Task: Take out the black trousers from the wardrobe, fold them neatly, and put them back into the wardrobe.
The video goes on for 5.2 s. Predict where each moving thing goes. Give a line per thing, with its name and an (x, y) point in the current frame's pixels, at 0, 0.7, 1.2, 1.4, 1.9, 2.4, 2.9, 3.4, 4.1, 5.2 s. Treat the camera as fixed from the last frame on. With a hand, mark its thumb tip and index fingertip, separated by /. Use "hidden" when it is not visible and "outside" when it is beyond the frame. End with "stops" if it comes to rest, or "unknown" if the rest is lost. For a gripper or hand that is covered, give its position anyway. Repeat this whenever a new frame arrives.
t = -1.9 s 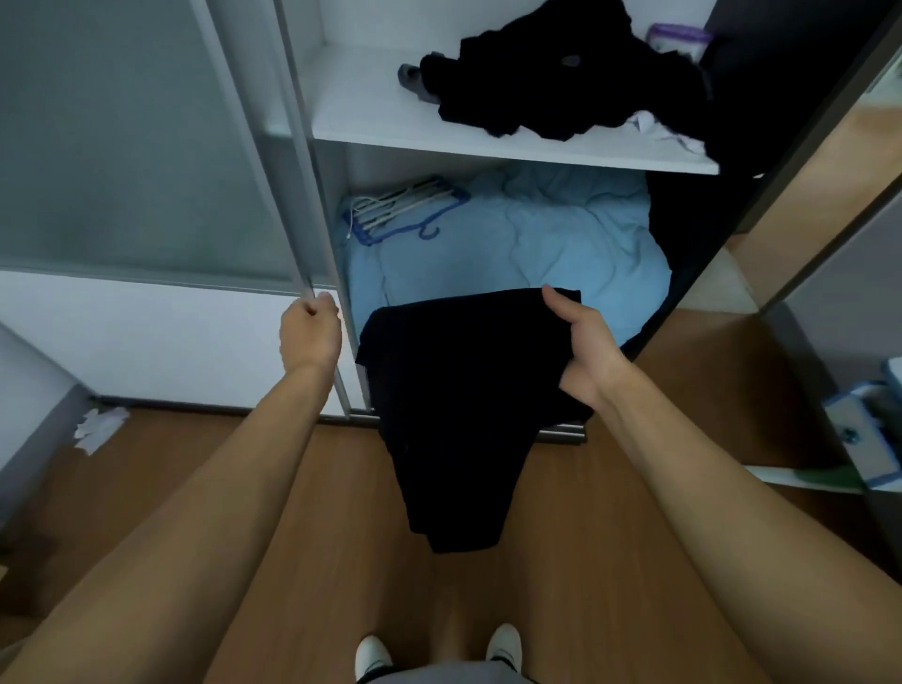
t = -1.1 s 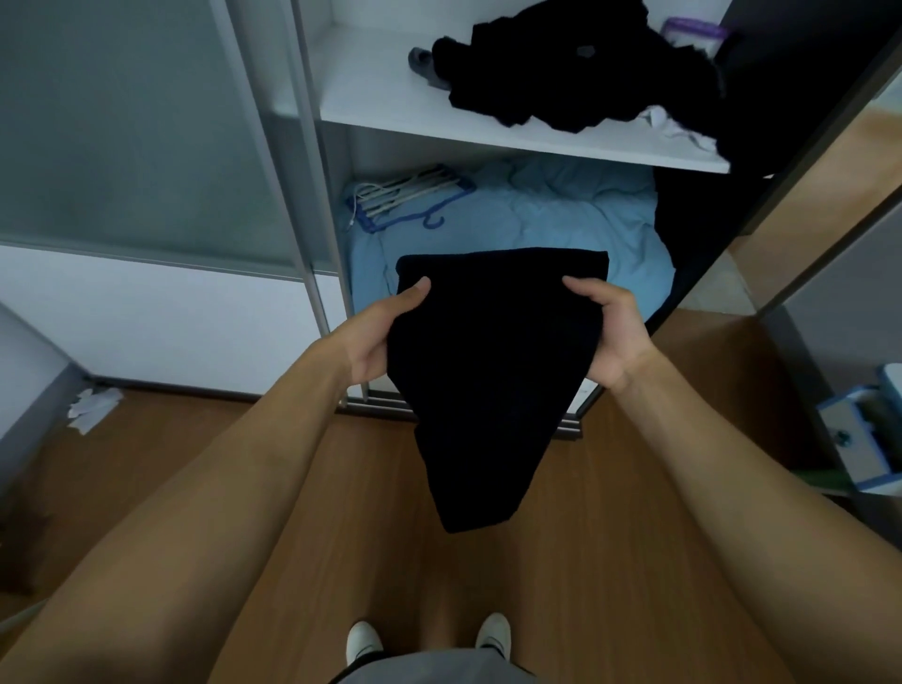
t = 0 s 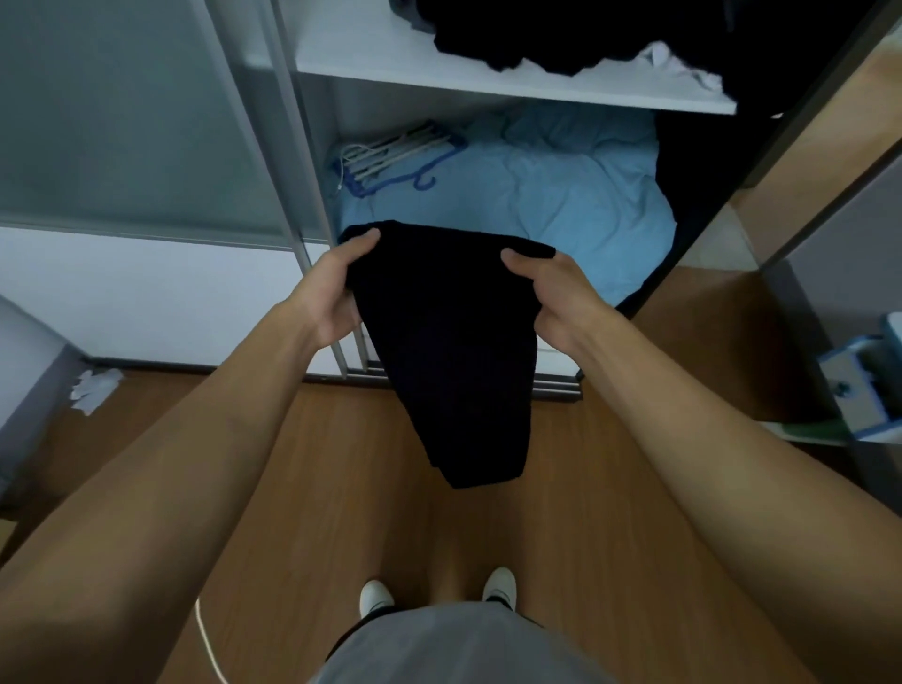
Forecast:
plain black trousers: (455, 338) (444, 328) (453, 325) (456, 321) (462, 338) (459, 327) (450, 340) (461, 317) (458, 299) (451, 331)
left hand: (382, 238)/(401, 245) (402, 222)/(407, 233) (394, 247)/(385, 212) (397, 229)/(399, 210) (409, 230)/(410, 215) (406, 220)/(423, 215) (426, 291)/(420, 232) (408, 270)/(381, 215) (441, 191)/(432, 189) (372, 223)/(399, 243)
right hand: (499, 256)/(492, 252) (524, 261)/(518, 259) (513, 254)/(526, 223) (509, 263)/(499, 229) (512, 266)/(503, 230) (516, 262)/(511, 243) (506, 305)/(505, 269) (503, 245)/(507, 236) (512, 250)/(521, 225) (491, 252)/(490, 251)

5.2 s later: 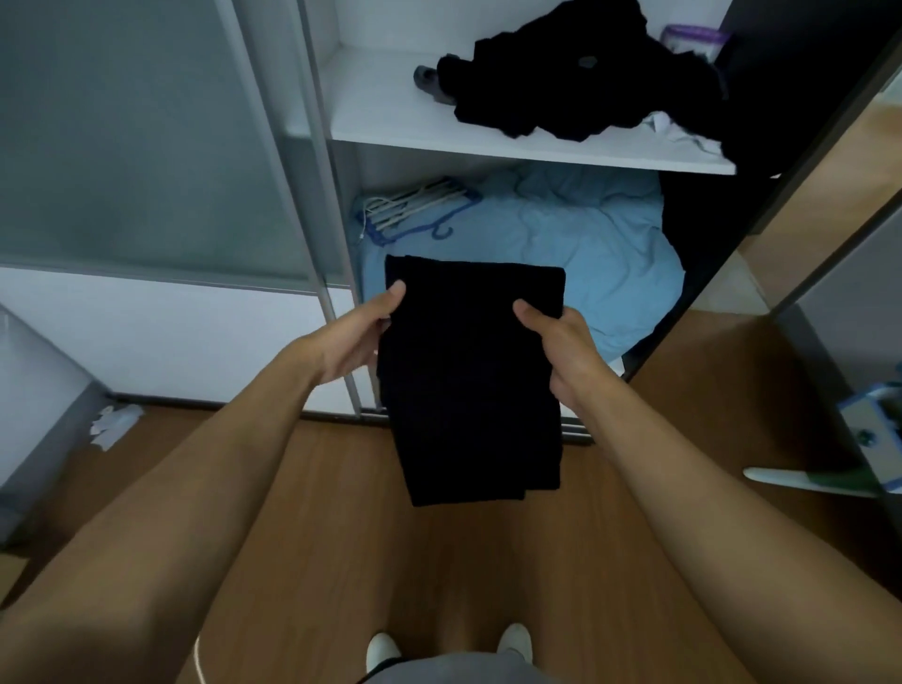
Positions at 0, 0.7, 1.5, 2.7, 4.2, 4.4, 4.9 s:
plain black trousers: (472, 378) (418, 377) (408, 388) outside (358, 84) stops
black trousers with striped waistband lining: (571, 78) (571, 78) (571, 78) (571, 78) (539, 100) (543, 98) (535, 127)
left hand: (402, 280)/(424, 295) (397, 313)/(371, 256) (403, 352)/(407, 330) (420, 36)/(427, 27) (475, 83)/(467, 79) (489, 53)/(488, 70) (526, 77)/(515, 94)
right hand: (511, 305)/(509, 303) (470, 358)/(500, 306) (420, 328)/(430, 311) (462, 13)/(435, 9) (527, 102)/(536, 87) (540, 113)/(545, 105) (543, 42)/(538, 52)

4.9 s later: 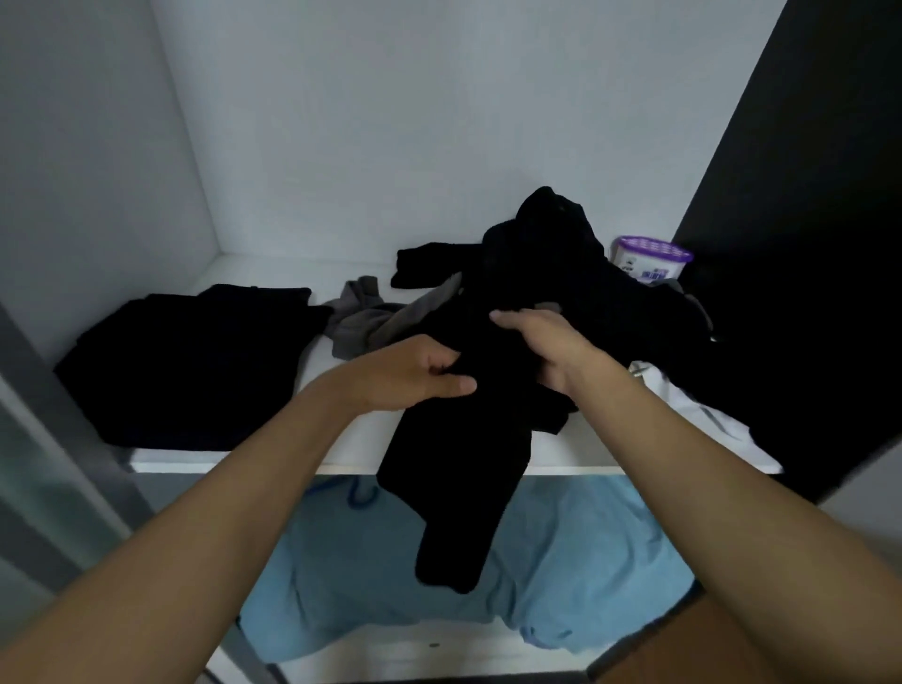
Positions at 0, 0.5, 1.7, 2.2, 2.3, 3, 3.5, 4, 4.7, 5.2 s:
black trousers with striped waistband lining: (486, 388) (520, 401) (489, 564) outside outside outside outside outside outside outside
left hand: (472, 383)/(456, 401) (525, 358)/(517, 360) (470, 553)/(473, 536) outside outside unknown
right hand: (491, 313)/(485, 319) (549, 494)/(584, 516) outside/(600, 682) outside outside outside outside outside outside outside

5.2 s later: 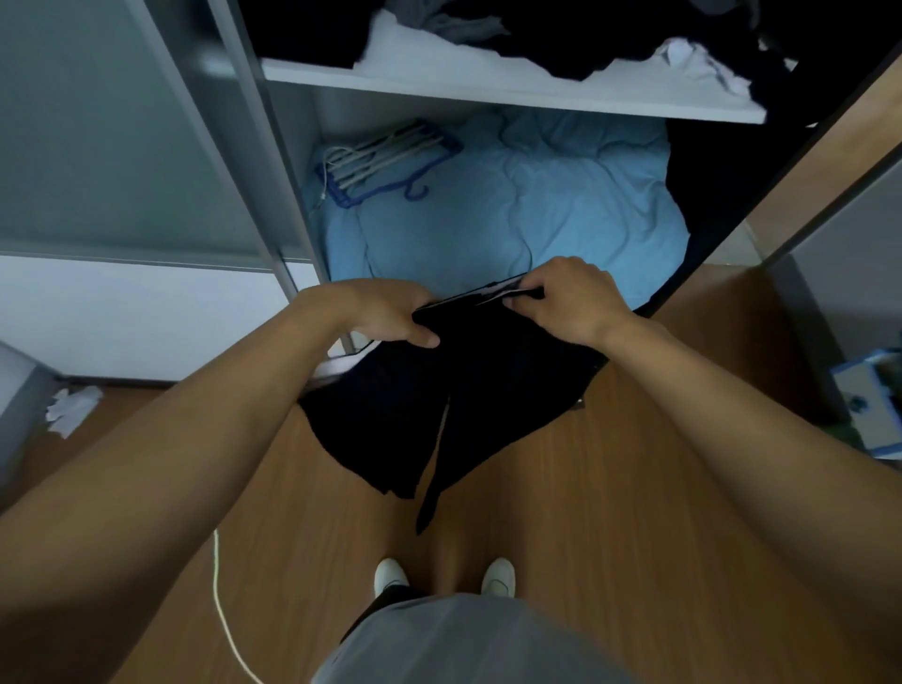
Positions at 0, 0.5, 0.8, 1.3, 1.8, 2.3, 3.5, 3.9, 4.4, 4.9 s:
black trousers with striped waistband lining: (451, 381) (466, 371) (453, 350) (462, 380) (456, 390) (488, 328) (497, 339) (506, 398) (500, 390) (518, 389)
left hand: (437, 339)/(441, 325) (446, 300)/(452, 304) (467, 285)/(479, 289) (422, 322)/(416, 336) (426, 294)/(403, 327) (414, 264)/(410, 243) (466, 245)/(473, 257) (468, 318)/(473, 323) (454, 307)/(473, 317) (471, 314)/(480, 310)
right hand: (504, 296)/(516, 308) (486, 317)/(477, 300) (458, 354)/(496, 291) (504, 345)/(489, 321) (535, 338)/(516, 323) (551, 280)/(520, 246) (560, 314)/(545, 306) (575, 313)/(558, 331) (571, 333)/(559, 333) (582, 333)/(568, 328)

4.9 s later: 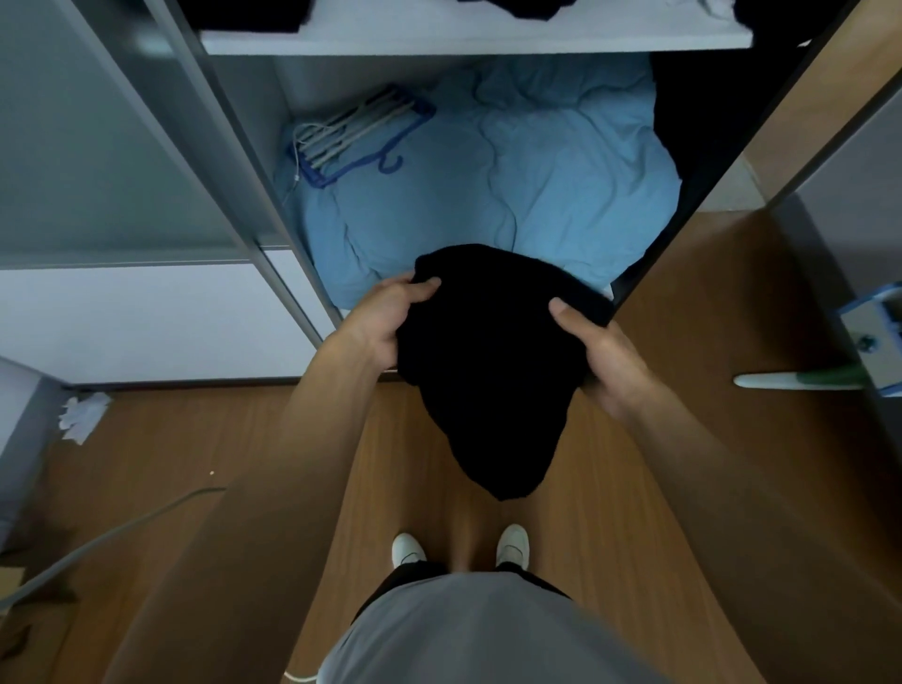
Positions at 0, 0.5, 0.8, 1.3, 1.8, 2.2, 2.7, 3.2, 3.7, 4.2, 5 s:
black trousers with striped waistband lining: (496, 360) (492, 375) (491, 354) (463, 357) (470, 385) (462, 377) (466, 386) (467, 399) (469, 374) (481, 357) (448, 347)
left hand: (441, 286)/(451, 281) (435, 324)/(443, 326) (423, 276)/(441, 282) (388, 276)/(415, 282) (403, 326)/(400, 324) (391, 327)/(394, 316) (407, 320)/(408, 317) (437, 351)/(437, 332) (418, 336)/(403, 330) (419, 303)/(412, 285) (373, 244)/(386, 250)
right hand: (555, 295)/(543, 291) (545, 290)/(513, 305) (553, 285)/(538, 284) (529, 320)/(520, 312) (514, 322)/(492, 333) (521, 338)/(503, 341) (540, 339)/(555, 340) (528, 377)/(521, 337) (536, 333)/(524, 325) (522, 288)/(509, 274) (486, 345)/(476, 335)

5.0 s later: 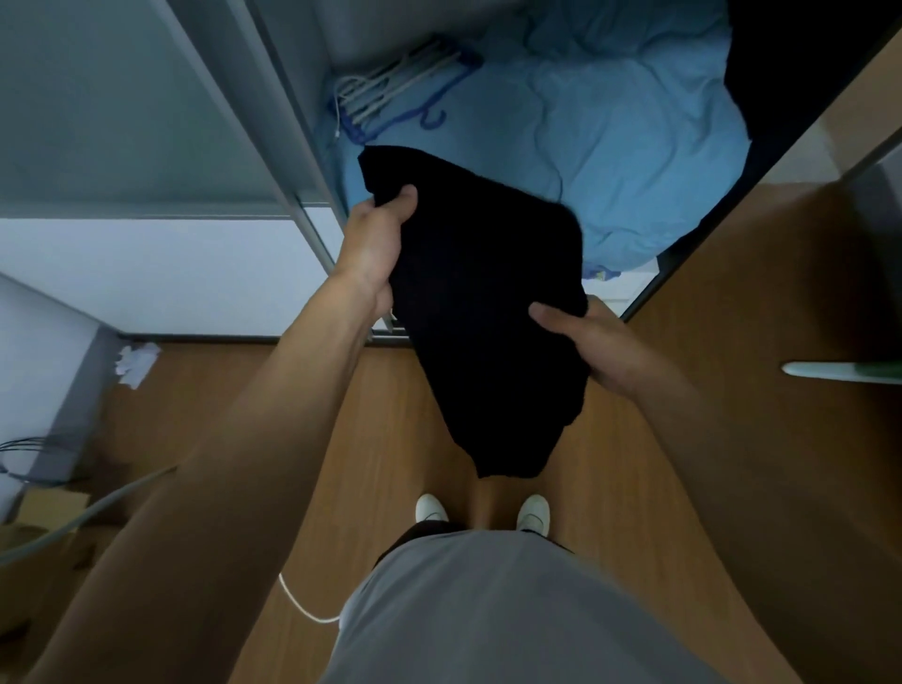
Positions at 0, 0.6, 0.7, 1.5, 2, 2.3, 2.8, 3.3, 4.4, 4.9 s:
black trousers with striped waistband lining: (490, 303) (519, 354) (505, 345) (495, 352) (496, 344) (508, 341) (480, 321) (450, 224) outside outside
left hand: (419, 191)/(431, 199) (462, 301)/(464, 291) (466, 286)/(468, 281) (452, 292)/(466, 266) (444, 303)/(441, 278) (471, 366)/(442, 262) (449, 301)/(439, 316) (411, 247)/(416, 236) outside outside
right hand: (531, 302)/(519, 292) (573, 273)/(542, 272) (556, 300)/(536, 297) (554, 320)/(579, 279) (576, 329)/(573, 340) (564, 321)/(568, 328) (538, 271)/(542, 230) (506, 188)/(454, 238) outside outside

